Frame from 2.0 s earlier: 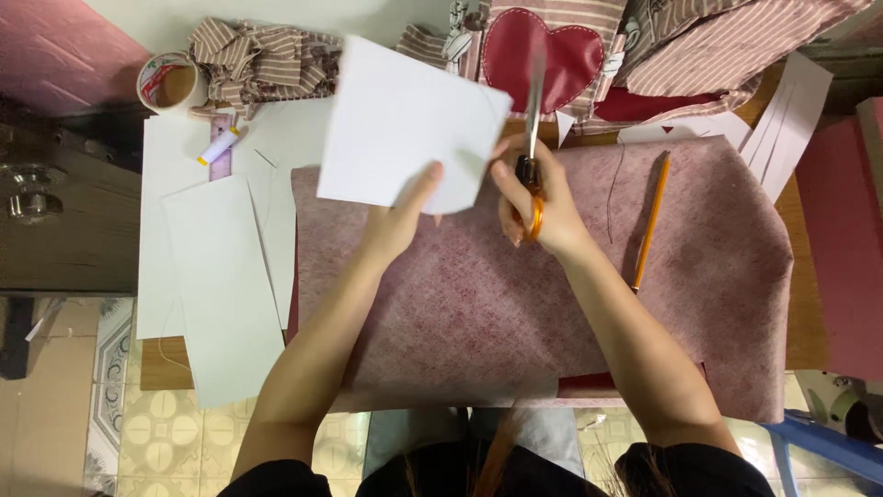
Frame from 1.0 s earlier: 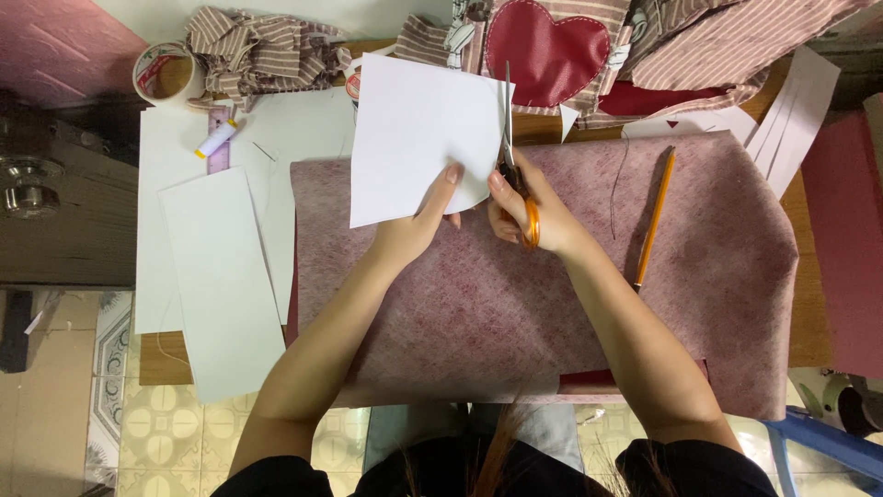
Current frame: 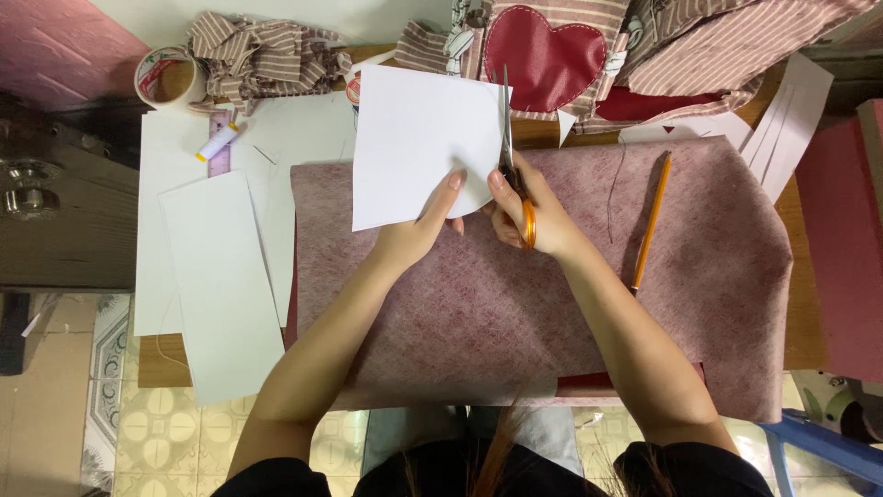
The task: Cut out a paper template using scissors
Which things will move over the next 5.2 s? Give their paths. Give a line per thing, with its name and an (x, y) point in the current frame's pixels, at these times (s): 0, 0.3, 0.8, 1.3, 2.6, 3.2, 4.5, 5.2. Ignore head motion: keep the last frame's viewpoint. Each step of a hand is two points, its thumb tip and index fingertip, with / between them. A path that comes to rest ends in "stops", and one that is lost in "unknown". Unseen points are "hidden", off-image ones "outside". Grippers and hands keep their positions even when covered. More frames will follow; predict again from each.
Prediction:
white paper template: (426, 145) (422, 141) (428, 147) (426, 145) (411, 126) (402, 122) (354, 113) (459, 132)
orange-handled scissors: (512, 170) (517, 166) (511, 169) (511, 169) (515, 168) (513, 168) (516, 180) (572, 140)
left hand: (461, 182)/(465, 217) (457, 178)/(463, 213) (464, 185)/(469, 211) (464, 185)/(466, 215) (445, 190)/(442, 181) (436, 172)/(435, 204) (384, 173)/(388, 159) (430, 170)/(415, 136)
right hand: (493, 174)/(482, 161) (496, 168)/(488, 180) (492, 174)/(479, 168) (493, 175)/(481, 174) (490, 176)/(490, 188) (488, 180)/(492, 191) (491, 198)/(493, 201) (534, 162)/(538, 135)

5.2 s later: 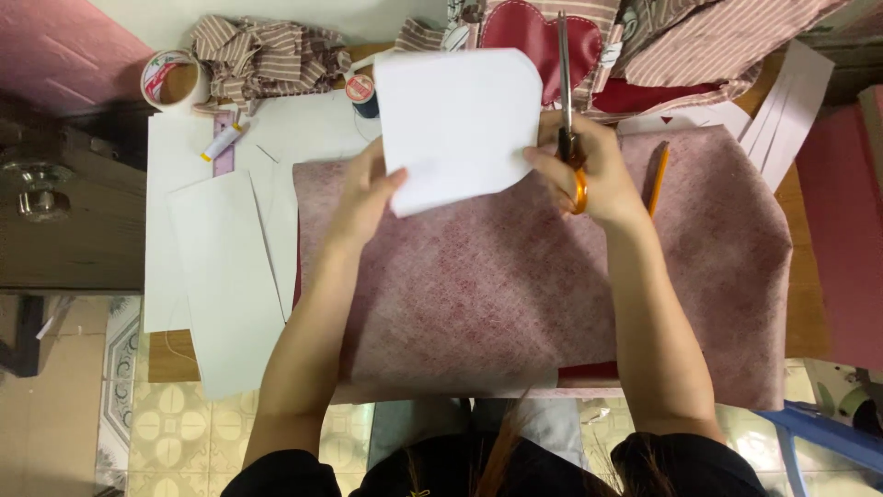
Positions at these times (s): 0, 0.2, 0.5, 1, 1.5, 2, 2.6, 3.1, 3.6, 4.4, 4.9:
white paper template: (457, 127) (478, 140) (463, 98) (485, 91) (495, 90) (474, 70) (469, 69) (435, 96) (422, 83) (446, 106) (449, 114)
orange-handled scissors: (568, 133) (598, 115) (591, 111) (590, 114) (604, 110) (594, 111) (577, 120) (569, 122) (517, 150) (528, 141) (528, 139)
left hand: (428, 165)/(414, 133) (430, 168)/(425, 164) (435, 154)/(429, 145) (444, 157)/(440, 149) (454, 160)/(453, 157) (445, 154)/(446, 152) (445, 155)/(444, 151) (423, 148)/(423, 154) (432, 154)/(428, 146) (459, 185)/(455, 179) (469, 190)/(466, 174)
right hand: (531, 155)/(535, 129) (557, 121)/(556, 93) (550, 114)/(549, 95) (539, 120)/(552, 102) (558, 106)/(569, 92) (546, 115)/(561, 90) (531, 134)/(544, 111) (563, 116)/(530, 127) (501, 158)/(489, 162) (500, 146)/(503, 134) (503, 149)/(493, 146)

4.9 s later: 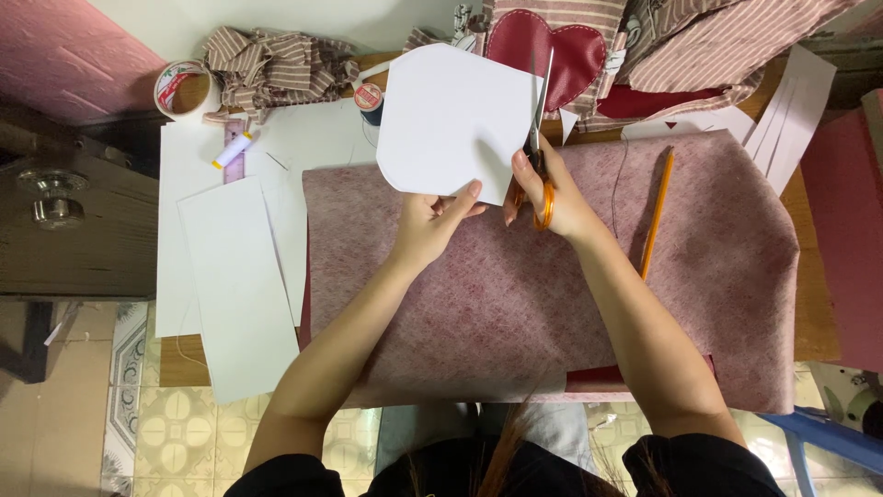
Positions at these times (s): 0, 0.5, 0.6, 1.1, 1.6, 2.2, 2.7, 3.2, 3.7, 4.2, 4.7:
white paper template: (457, 121) (456, 120) (455, 119) (452, 116) (449, 112) (442, 102) (413, 96) (450, 109) (480, 143) (462, 110) (481, 127)
orange-handled scissors: (535, 145) (535, 142) (535, 143) (537, 143) (536, 143) (535, 148) (536, 159) (540, 146) (594, 125) (547, 137) (555, 139)
left hand: (476, 195)/(473, 180) (475, 194)/(473, 175) (474, 195)/(471, 176) (474, 189)/(471, 171) (467, 188)/(467, 176) (449, 179)/(450, 179) (416, 160)/(416, 157) (461, 178)/(459, 167) (433, 164)/(430, 153) (443, 161)/(437, 154) (455, 174)/(449, 169)
right hand: (510, 155)/(500, 152) (512, 149)/(501, 164) (513, 148)/(502, 163) (515, 148)/(505, 163) (516, 148)/(508, 163) (511, 150)/(508, 163) (508, 170)/(513, 180) (497, 166)/(509, 154) (549, 132)/(552, 114) (534, 146)/(516, 139) (539, 140)/(523, 135)

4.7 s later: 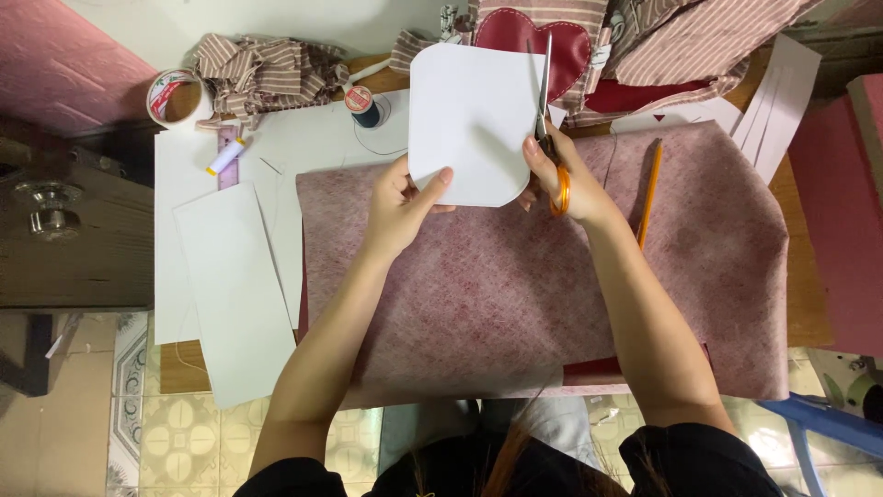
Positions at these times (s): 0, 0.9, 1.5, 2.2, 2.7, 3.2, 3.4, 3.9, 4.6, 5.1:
white paper template: (473, 126) (475, 129) (471, 127) (471, 128) (471, 128) (469, 126) (469, 125) (464, 123) (455, 119) (443, 113)
left hand: (449, 172)/(443, 168) (451, 173)/(446, 169) (447, 171)/(442, 168) (447, 171)/(441, 170) (448, 171)/(442, 170) (447, 171)/(441, 168) (444, 169)/(439, 167) (437, 166)/(432, 166) (424, 157)/(420, 158) (409, 153)/(406, 152)
right hand: (531, 136)/(515, 132) (530, 132)/(517, 133) (525, 138)/(517, 142) (524, 141)/(518, 155) (520, 142)/(519, 163) (524, 134)/(519, 159) (525, 134)/(520, 156) (524, 136)/(518, 152) (517, 145)/(515, 158) (511, 149)/(512, 162)

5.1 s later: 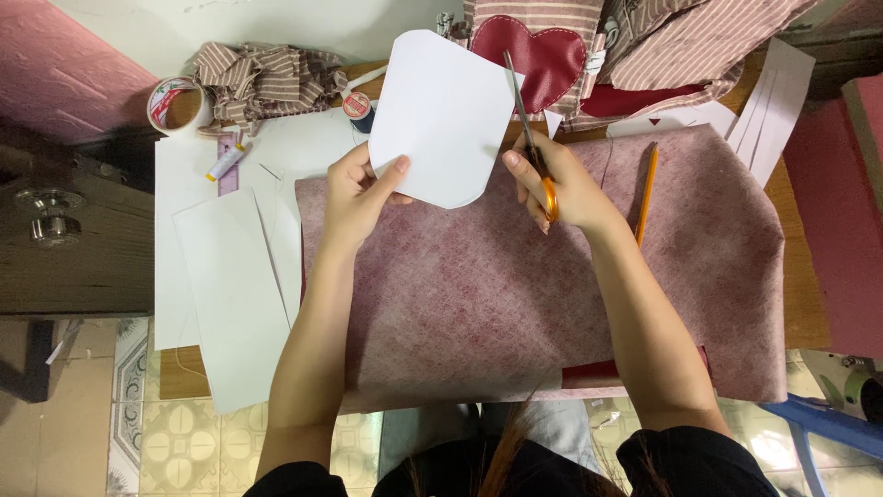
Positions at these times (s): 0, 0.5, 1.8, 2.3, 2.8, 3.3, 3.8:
white paper template: (440, 119) (414, 110) (459, 247) (453, 254) (465, 243) stops
orange-handled scissors: (531, 148) (541, 144) hidden hidden (518, 167) (537, 139) (520, 137)
left hand: (406, 158)/(404, 157) (374, 143)/(368, 131) (467, 195)/(475, 180) (468, 190)/(479, 186) (453, 178)/(475, 175) (447, 174)/(469, 163) (435, 164)/(443, 146)

